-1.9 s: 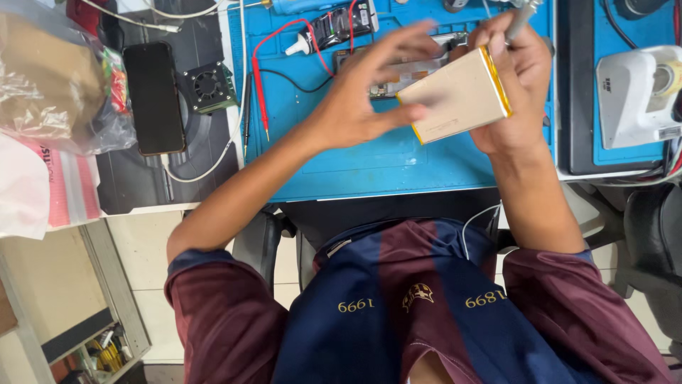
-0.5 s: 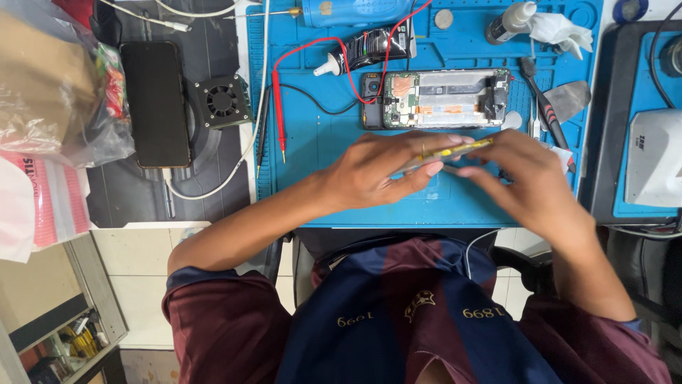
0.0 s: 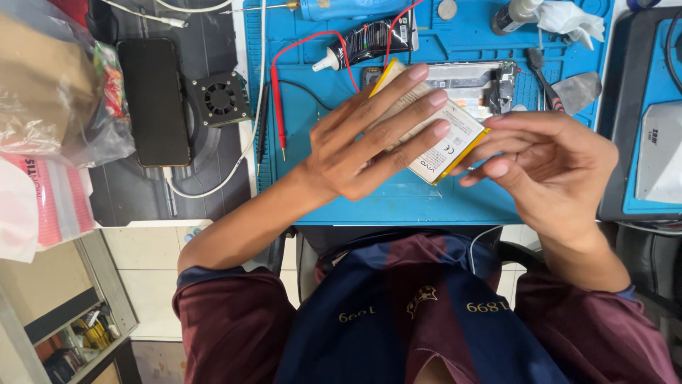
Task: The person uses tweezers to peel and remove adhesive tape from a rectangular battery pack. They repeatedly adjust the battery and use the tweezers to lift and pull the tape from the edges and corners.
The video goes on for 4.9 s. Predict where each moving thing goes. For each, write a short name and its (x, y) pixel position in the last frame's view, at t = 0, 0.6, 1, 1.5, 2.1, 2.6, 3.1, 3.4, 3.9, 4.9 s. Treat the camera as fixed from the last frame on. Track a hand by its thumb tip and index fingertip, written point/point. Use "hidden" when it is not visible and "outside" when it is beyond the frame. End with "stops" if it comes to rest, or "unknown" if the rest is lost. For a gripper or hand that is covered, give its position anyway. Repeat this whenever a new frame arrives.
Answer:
silver phone battery with yellow edges: (428, 123) (431, 72) (432, 73) (430, 70) (437, 74) (438, 82) (438, 91) (442, 90) (443, 91) (426, 90)
strip of yellow adhesive tape: (461, 156) (465, 116) (465, 116) (464, 111) (475, 107) (473, 122) (474, 131) (472, 137) (471, 138) (463, 123)
left hand: (416, 134)/(444, 119) (419, 135)/(386, 24) (429, 143)/(387, 27) (431, 140)/(384, 29) (430, 136)/(394, 40) (429, 141)/(392, 48) (432, 145)/(395, 51) (431, 148)/(398, 42) (432, 147)/(404, 43) (428, 129)/(389, 55)
right hand: (496, 163)/(497, 126) (489, 101)/(499, 88) (484, 102)/(496, 84) (452, 137)/(457, 129) (458, 131)/(444, 125) (505, 103)/(534, 81) (505, 105)/(508, 100) (509, 106)/(513, 103) (506, 110)/(526, 103) (488, 104)/(488, 92)

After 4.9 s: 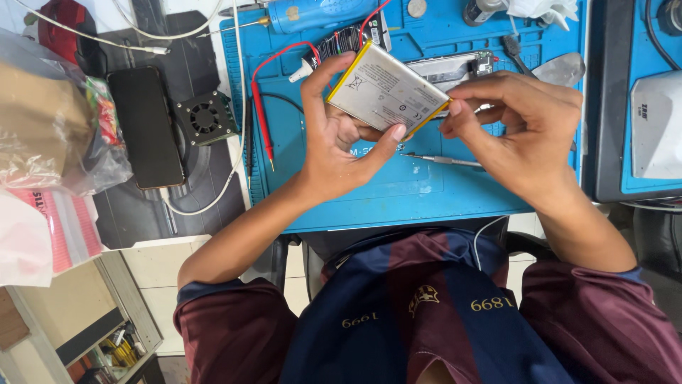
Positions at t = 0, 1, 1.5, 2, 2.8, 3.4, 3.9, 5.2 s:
silver phone battery with yellow edges: (388, 92) (396, 92) (388, 93) (382, 117) (384, 118) (387, 129) (382, 142) (385, 143)
long metal tweezers: hidden hidden (529, 143) (529, 143) (530, 143) (593, 96) (545, 147) (518, 112)
strip of yellow adhesive tape: (428, 119) (427, 134) (417, 129) (428, 124) (429, 112) (433, 126) (431, 141) (435, 143)
left hand: (398, 129)/(345, 63) (400, 135)/(363, 48) (397, 116)/(361, 47) (394, 124)/(359, 102) (397, 120)/(407, 83) (398, 131)/(415, 95) (393, 141)/(407, 111) (397, 144)/(410, 117)
right hand: (450, 98)/(449, 86) (461, 113)/(466, 101) (540, 76)/(547, 70) (565, 95)/(560, 67) (521, 89)/(540, 94) (644, 82)/(618, 71) (508, 153)/(486, 106) (507, 121)/(466, 125)

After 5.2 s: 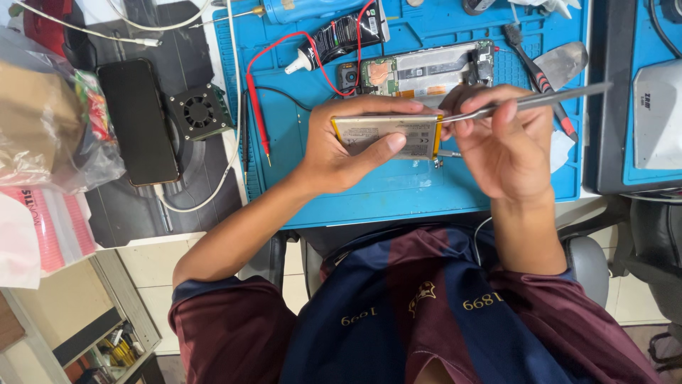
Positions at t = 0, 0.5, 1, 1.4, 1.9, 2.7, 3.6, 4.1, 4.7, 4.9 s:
silver phone battery with yellow edges: (387, 137) (386, 134) (387, 135) (388, 137) (386, 139) (383, 142) (370, 125) (388, 132) (393, 126) (391, 125)
long metal tweezers: (524, 102) (491, 91) (476, 95) (466, 102) (459, 107) (453, 121) (581, 127) (549, 163) (544, 157) (547, 142)
strip of yellow adhesive tape: (438, 135) (437, 134) (437, 136) (437, 138) (436, 140) (432, 146) (425, 117) (436, 126) (441, 140) (442, 141)
left hand: (400, 138)/(413, 109) (400, 135)/(410, 105) (400, 137)/(411, 112) (398, 139)/(411, 113) (395, 139)/(407, 113) (390, 142)/(403, 116) (386, 131)/(394, 113) (405, 139)/(414, 131) (406, 156)/(422, 147) (403, 161)/(426, 160)
right hand: (512, 112)/(470, 117) (493, 87)/(465, 106) (485, 87)/(464, 107) (482, 92)/(466, 108) (479, 98)/(464, 109) (481, 119)/(464, 119) (564, 120)/(533, 133) (434, 131)/(450, 112) (451, 137)/(449, 136) (456, 134)/(450, 138)

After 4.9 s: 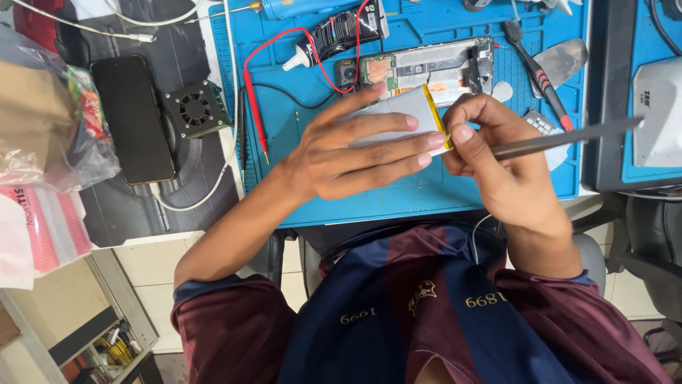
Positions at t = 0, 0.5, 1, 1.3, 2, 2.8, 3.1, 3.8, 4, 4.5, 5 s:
silver phone battery with yellow edges: (394, 122) (408, 117) (416, 131) (413, 130) (402, 145) (389, 121) (396, 123) (388, 125) (387, 122) (394, 131) (397, 153)
long metal tweezers: (554, 140) (579, 161) (499, 207) (580, 175) (582, 134) (550, 90) (544, 90) (566, 97) (566, 107) (559, 135) (566, 163)
strip of yellow adhesive tape: (445, 139) (472, 121) (442, 124) (499, 99) (488, 113) (444, 83) (440, 83) (449, 84) (456, 89) (464, 111) (462, 145)
left hand: (406, 158)/(430, 158) (410, 167)/(424, 154) (414, 138)/(409, 114) (405, 135)/(398, 112) (403, 146)/(405, 136) (379, 107)/(415, 83) (384, 99)/(416, 83) (399, 116)/(404, 88) (398, 115)/(400, 95) (422, 148)/(406, 113) (426, 172)/(407, 157)
right hand: (460, 131)/(453, 135) (493, 116)/(488, 117) (463, 130)/(469, 126) (526, 99)/(522, 101) (516, 99)/(510, 99) (490, 69)/(474, 75) (485, 70)/(473, 72) (497, 70)/(488, 76) (494, 74)/(486, 77) (513, 91)/(505, 95) (519, 116)/(511, 120)

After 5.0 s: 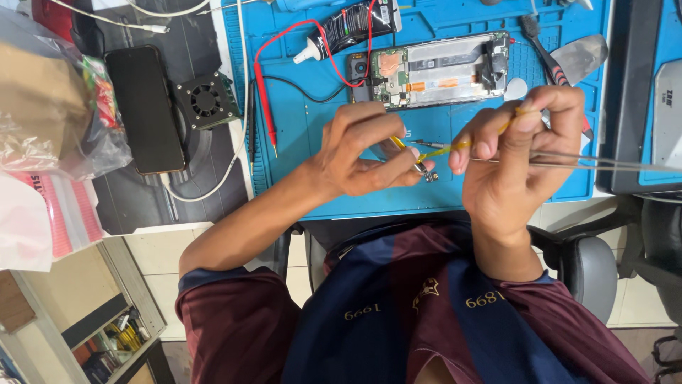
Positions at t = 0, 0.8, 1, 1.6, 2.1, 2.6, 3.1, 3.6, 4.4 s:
silver phone battery with yellow edges: (403, 149) (401, 128) (401, 129) (404, 129) (419, 134) (421, 137) (414, 145) (411, 149) (415, 138)
long metal tweezers: (575, 162) (586, 212) (580, 149) (530, 114) (510, 134) (514, 138) (525, 124) (525, 115) (537, 120)
strip of yellow adhesive tape: (469, 142) (447, 122) (437, 105) (445, 107) (444, 125) (443, 127) (435, 130) (428, 132) (380, 104)
left hand: (432, 169)/(413, 154) (435, 162)/(420, 115) (431, 150)/(405, 100) (419, 134)/(403, 111) (427, 141)/(429, 121) (425, 139)/(428, 121) (424, 136)/(418, 130) (422, 135)/(415, 129) (388, 100)/(381, 104)
right hand: (528, 113)/(520, 118) (530, 132)/(528, 107) (510, 128)/(505, 79) (422, 126)/(440, 109) (421, 138)/(425, 127) (424, 141)/(432, 138) (428, 138)/(431, 131) (426, 137)/(428, 133) (445, 128)/(444, 129)

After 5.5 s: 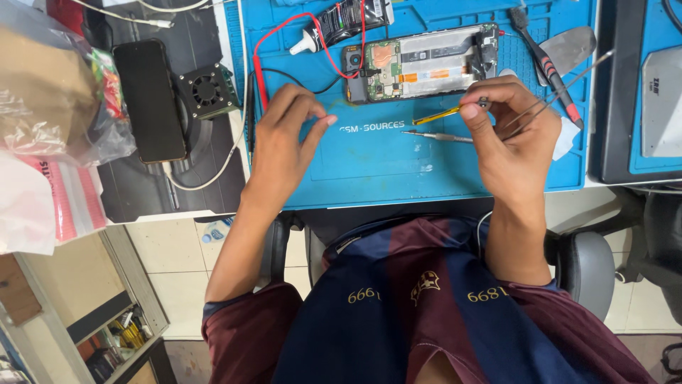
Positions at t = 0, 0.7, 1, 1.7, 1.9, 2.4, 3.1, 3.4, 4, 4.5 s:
long metal tweezers: (556, 95) (526, 92) (475, 95) (451, 74) (455, 86) (457, 83) (451, 83) (448, 77) (446, 81) (449, 84)
left hand: (331, 121)/(317, 116) (286, 121)/(275, 121) (284, 126)/(261, 141) (274, 116)/(285, 93) (289, 122)/(273, 128) (258, 94)/(258, 94) (232, 92)/(231, 57) (241, 59)/(221, 47) (237, 25)/(224, 38) (235, 7)/(224, 7)
right hand: (463, 106)/(467, 106) (459, 116)/(466, 107) (462, 121)/(467, 117) (452, 94)/(460, 89) (454, 98)/(460, 95) (452, 94)/(459, 86) (457, 95)/(460, 81) (462, 97)/(466, 92) (453, 100)/(462, 94) (454, 102)/(460, 99)

